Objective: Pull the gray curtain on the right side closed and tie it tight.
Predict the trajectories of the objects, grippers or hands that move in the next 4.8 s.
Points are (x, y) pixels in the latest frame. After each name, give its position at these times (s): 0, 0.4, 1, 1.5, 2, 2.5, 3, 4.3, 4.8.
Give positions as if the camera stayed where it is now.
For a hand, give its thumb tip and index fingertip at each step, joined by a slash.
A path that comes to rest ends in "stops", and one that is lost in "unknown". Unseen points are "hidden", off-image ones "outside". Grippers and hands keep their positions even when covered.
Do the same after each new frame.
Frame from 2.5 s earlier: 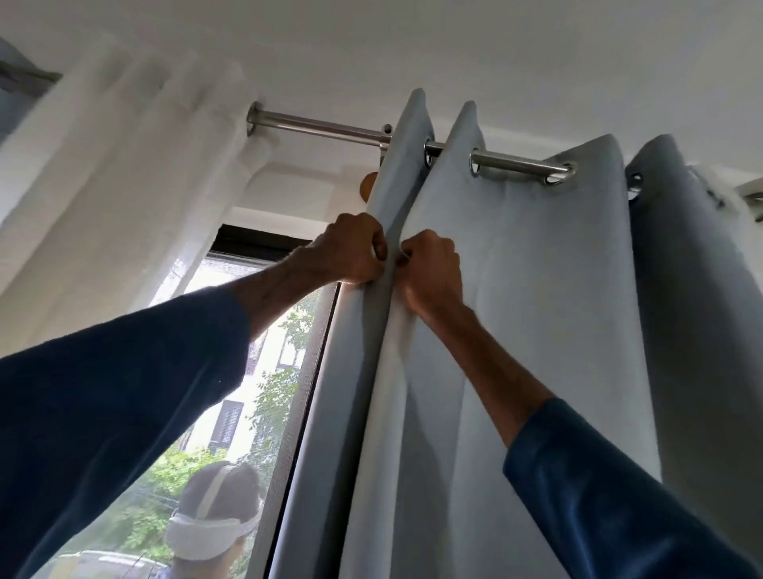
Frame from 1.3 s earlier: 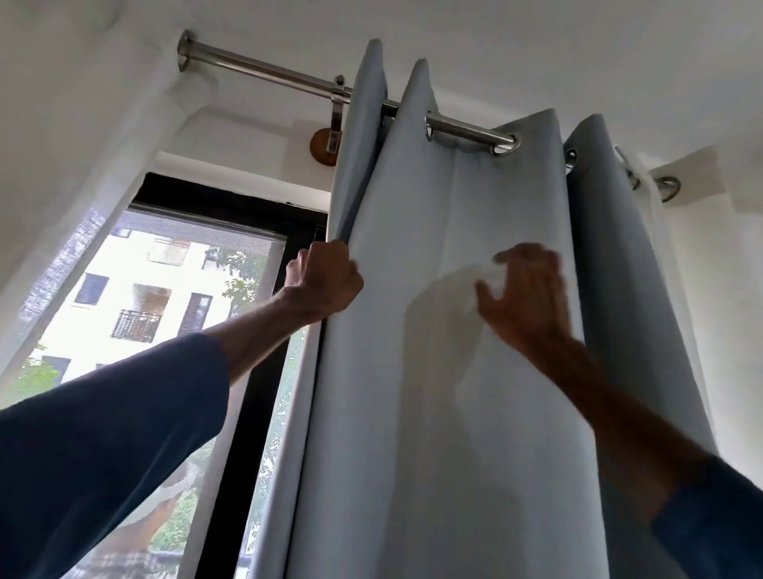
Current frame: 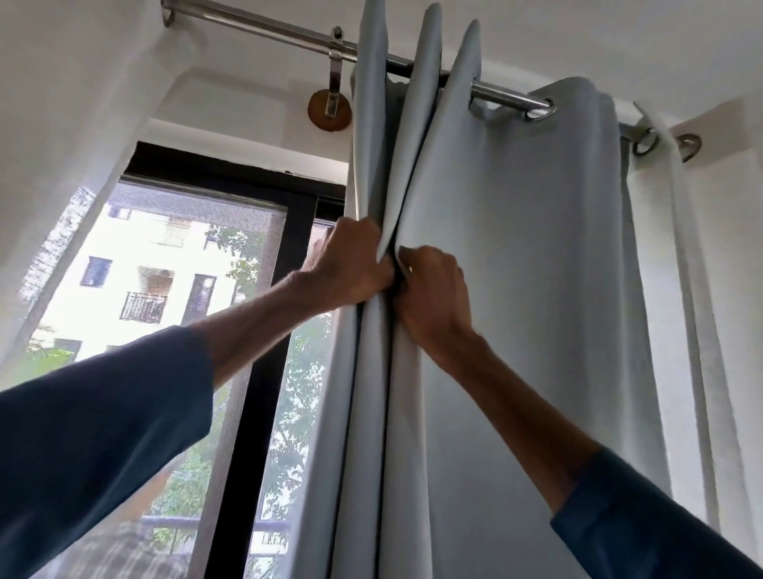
gray eyelet curtain: (477, 310) (503, 328) (506, 330) (494, 323) (458, 314) (407, 326) (425, 440) outside outside
left hand: (395, 256)/(371, 257) (396, 329)/(375, 330) (423, 298)/(399, 298) (416, 261)/(407, 241) (410, 254)/(394, 243) (412, 272)/(389, 262) (402, 482)/(384, 484) outside outside
right hand: (411, 286)/(409, 289) (413, 367)/(406, 365) (412, 376)/(421, 384) (532, 273)/(591, 246) (542, 264)/(543, 266) (429, 275)/(448, 279) (414, 486)/(409, 471) outside outside

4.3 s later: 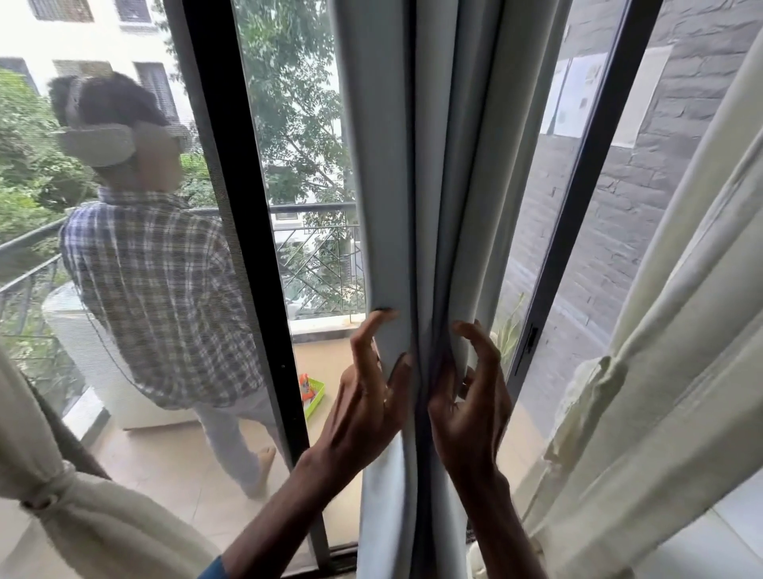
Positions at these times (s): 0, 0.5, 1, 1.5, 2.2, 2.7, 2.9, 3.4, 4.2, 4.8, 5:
gray eyelet curtain: (429, 251) (418, 252) (416, 263) (411, 280) (434, 314) (414, 322) (415, 320) (411, 329) (405, 338) (409, 347) (411, 348)
left hand: (403, 354)/(386, 308) (411, 338)/(408, 316) (402, 340)/(377, 362) (399, 377)/(357, 408) (405, 403)/(405, 446) (394, 437)/(388, 458) (363, 432)/(380, 425) (405, 426)/(378, 464) (398, 433)/(373, 470) (390, 450)/(363, 475) (393, 442)/(381, 470)
right hand: (450, 357)/(460, 324) (430, 324)/(432, 313) (411, 335)/(439, 317) (424, 369)/(432, 354) (415, 453)/(427, 426) (412, 436)/(417, 437) (428, 426)/(440, 451) (413, 445)/(403, 437) (394, 458)/(397, 479) (405, 471)/(438, 446) (400, 473)/(406, 444)

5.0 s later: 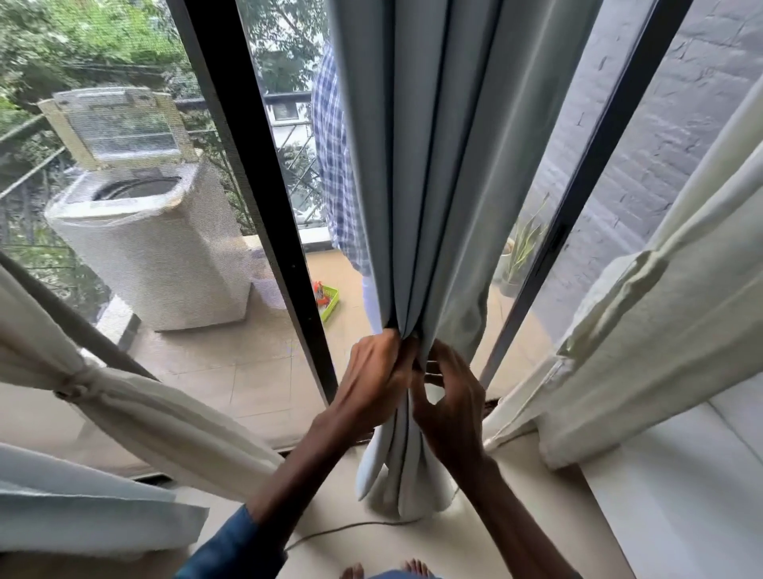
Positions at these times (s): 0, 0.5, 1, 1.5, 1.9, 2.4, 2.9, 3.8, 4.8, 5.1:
gray eyelet curtain: (432, 239) (438, 247) (419, 245) (404, 246) (410, 251) (409, 251) (424, 246) (414, 229) (417, 242) (431, 240)
gray fabric tieback strap: hidden hidden hidden (454, 409) (479, 392) (492, 379) (491, 330) (338, 455) (405, 440) (462, 461)
left hand: (411, 335)/(398, 361) (426, 340)/(388, 320) (393, 326)/(389, 334) (364, 307)/(356, 314) (373, 311)/(357, 323) (372, 310)/(358, 323) (399, 337)/(385, 344) (394, 335)/(331, 357) (413, 383)/(394, 325) (424, 374)/(418, 337)
right hand: (417, 364)/(423, 337) (433, 353)/(431, 335) (493, 326)/(491, 309) (441, 361)/(439, 349) (475, 355)/(468, 358) (486, 356)/(477, 355) (476, 323)/(480, 321) (387, 361)/(385, 326) (398, 374)/(393, 336) (418, 378)/(408, 353)

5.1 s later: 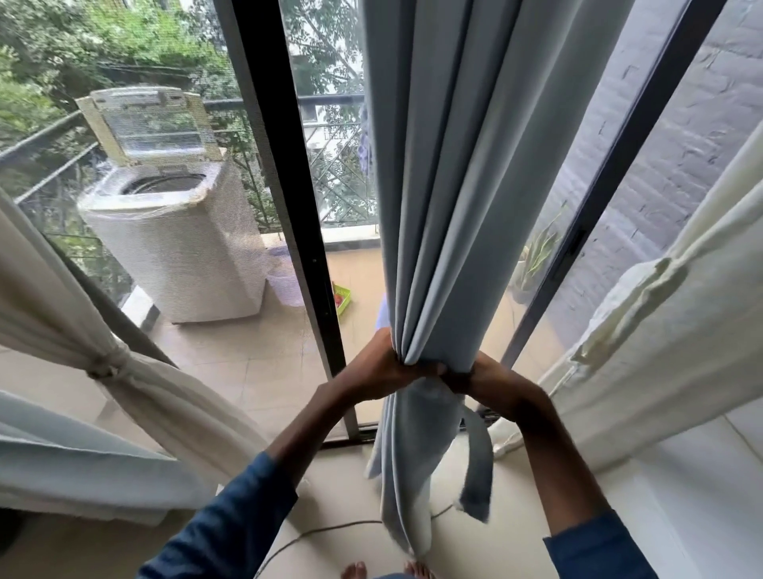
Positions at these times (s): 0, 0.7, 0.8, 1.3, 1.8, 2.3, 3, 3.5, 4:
gray eyelet curtain: (453, 239) (428, 251) (426, 251) (437, 247) (443, 238) (445, 238) (444, 217) (444, 228) (448, 234)
gray fabric tieback strap: (477, 454) (455, 368) (453, 361) (455, 367) (439, 373) (409, 355) (406, 347) (430, 359) (448, 362)
left hand: (442, 368)/(437, 332) (424, 334)/(414, 330) (424, 332)/(414, 329) (431, 345)/(416, 349) (430, 360)/(424, 347) (435, 376)/(411, 350) (389, 363)/(379, 374) (426, 362)/(427, 361) (445, 362)/(418, 307)
right hand: (435, 373)/(426, 347) (466, 374)/(465, 363) (483, 372)/(471, 358) (502, 343)/(502, 331) (428, 332)/(414, 319) (399, 338)/(410, 317) (403, 313)/(419, 320) (432, 332)/(416, 337) (467, 351)/(469, 345)

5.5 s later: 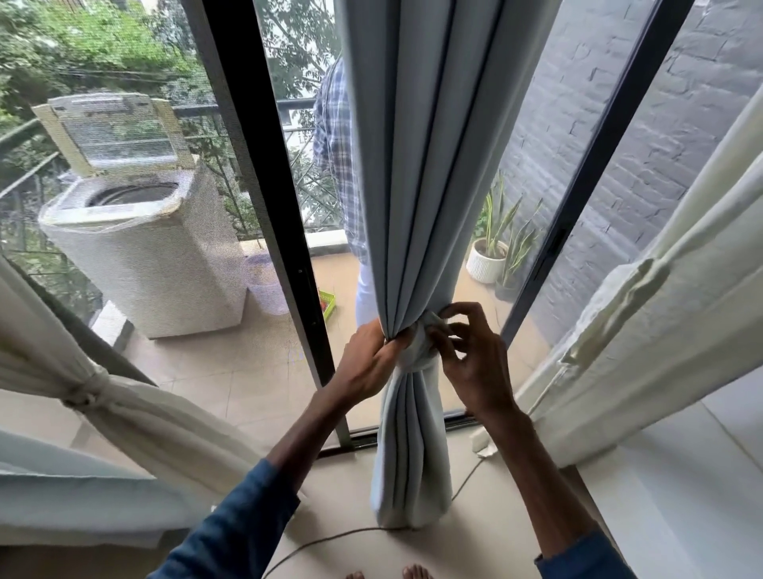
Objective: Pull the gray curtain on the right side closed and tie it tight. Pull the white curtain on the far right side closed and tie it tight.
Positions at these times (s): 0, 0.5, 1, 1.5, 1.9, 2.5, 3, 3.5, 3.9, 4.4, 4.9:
gray eyelet curtain: (420, 239) (427, 251) (425, 255) (419, 259) (416, 260) (425, 265) (426, 258) (421, 241) (420, 243) hidden hidden
gray fabric tieback strap: (423, 340) (424, 367) (421, 367) (414, 365) (410, 364) (416, 362) (419, 355) (412, 332) (414, 335) hidden hidden
left hand: (410, 320)/(412, 329) (417, 332)/(413, 351) (415, 332)/(406, 350) (409, 334)/(398, 349) (406, 331)/(397, 342) (418, 330)/(405, 341) (425, 333)/(408, 340) (405, 322)/(396, 309) (403, 329)/(399, 338) (509, 319)/(523, 287) unknown
right hand: (435, 328)/(446, 319) (429, 354)/(437, 344) (438, 356)/(431, 354) (426, 368)/(420, 359) (421, 365)/(411, 345) (426, 373)/(423, 367) (425, 361)/(426, 362) (438, 358)/(431, 335) (437, 350)/(431, 328) (528, 310)/(531, 281) outside

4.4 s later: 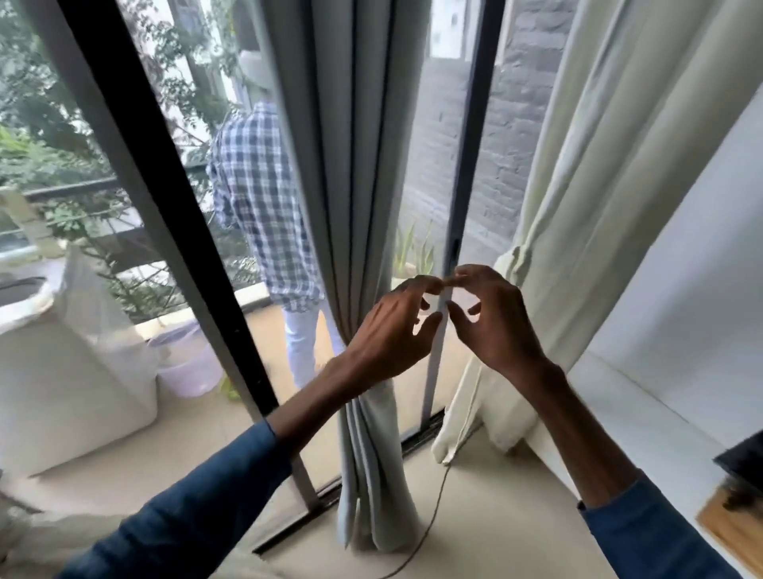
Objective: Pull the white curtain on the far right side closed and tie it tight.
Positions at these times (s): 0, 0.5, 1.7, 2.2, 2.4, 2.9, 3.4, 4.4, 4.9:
white sheer curtain: (590, 203) (590, 203) (590, 203) outside outside outside outside outside outside
left hand: (439, 313)/(441, 285) outside outside outside outside outside outside outside outside
right hand: (450, 303)/(445, 280) outside outside outside outside outside outside outside outside

